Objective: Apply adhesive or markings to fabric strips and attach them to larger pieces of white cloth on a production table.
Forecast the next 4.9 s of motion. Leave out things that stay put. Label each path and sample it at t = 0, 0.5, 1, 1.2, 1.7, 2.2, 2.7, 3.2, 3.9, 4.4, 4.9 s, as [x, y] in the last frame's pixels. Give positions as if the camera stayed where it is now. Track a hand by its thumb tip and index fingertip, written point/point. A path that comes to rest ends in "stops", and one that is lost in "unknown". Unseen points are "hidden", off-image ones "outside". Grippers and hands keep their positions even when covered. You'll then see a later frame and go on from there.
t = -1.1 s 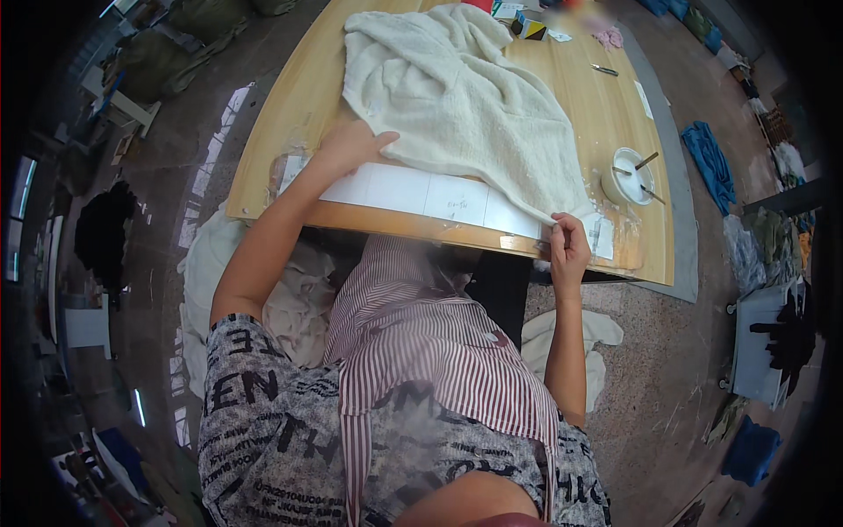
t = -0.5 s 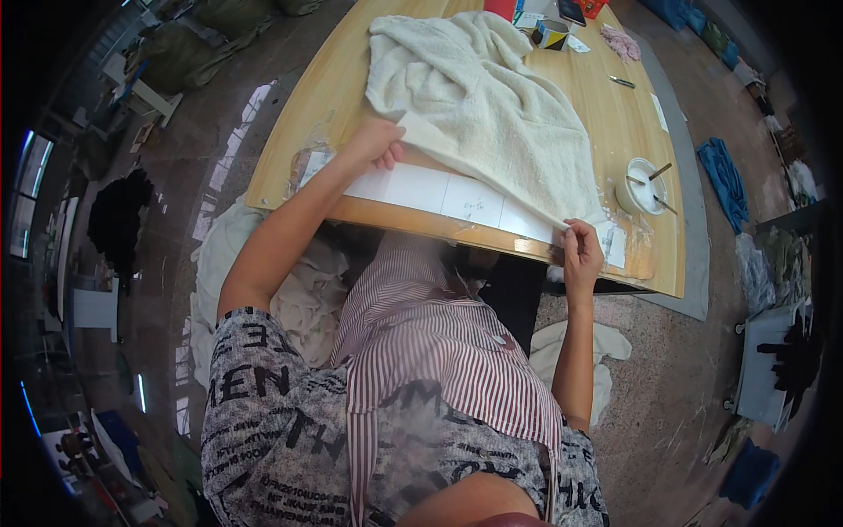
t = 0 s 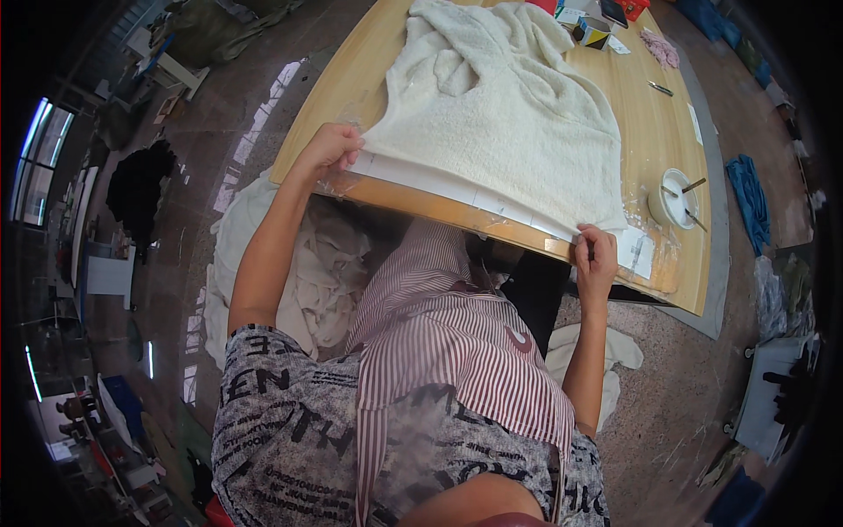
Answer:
thin applicator stick: [669, 191] [669, 191] [669, 191] [669, 191] [676, 197] [682, 203] [618, 244] [609, 237] [499, 183] [446, 162] [678, 199]
left hand: [360, 142]/[355, 150] [451, 154]/[452, 150] [544, 226]/[559, 212] [559, 245]/[575, 218] [552, 263]/[579, 228] [554, 249]/[578, 231] [560, 252]/[580, 233] [561, 253]/[579, 232] [568, 249]/[585, 230] [574, 255]/[587, 235] [493, 145]/[497, 127]
right hand: [581, 240]/[582, 233] [584, 223]/[587, 217] [577, 229]/[581, 224] [578, 232]/[580, 225] [658, 177]/[664, 184] [693, 199]/[690, 199] [624, 246]/[618, 242] [614, 239]/[608, 234] [503, 185]/[502, 184] [446, 161]/[443, 158] [682, 202]/[675, 193]

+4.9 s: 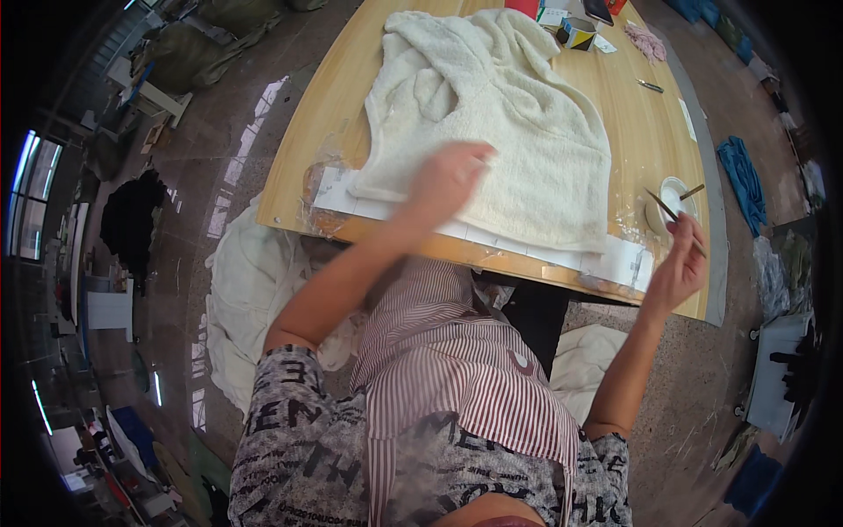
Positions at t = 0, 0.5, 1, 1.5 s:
white fleece garment: [490, 132] [389, 101] hidden hidden
thin applicator stick: [673, 219] [666, 209] [659, 201] [653, 194]
left hand: [477, 177]/[480, 156] [211, 145]/[201, 146] [373, 367]/[372, 362] [461, 282]/[476, 273]
right hand: [678, 222]/[670, 212] [672, 230]/[684, 221] [599, 265]/[601, 252] [554, 298]/[574, 279]

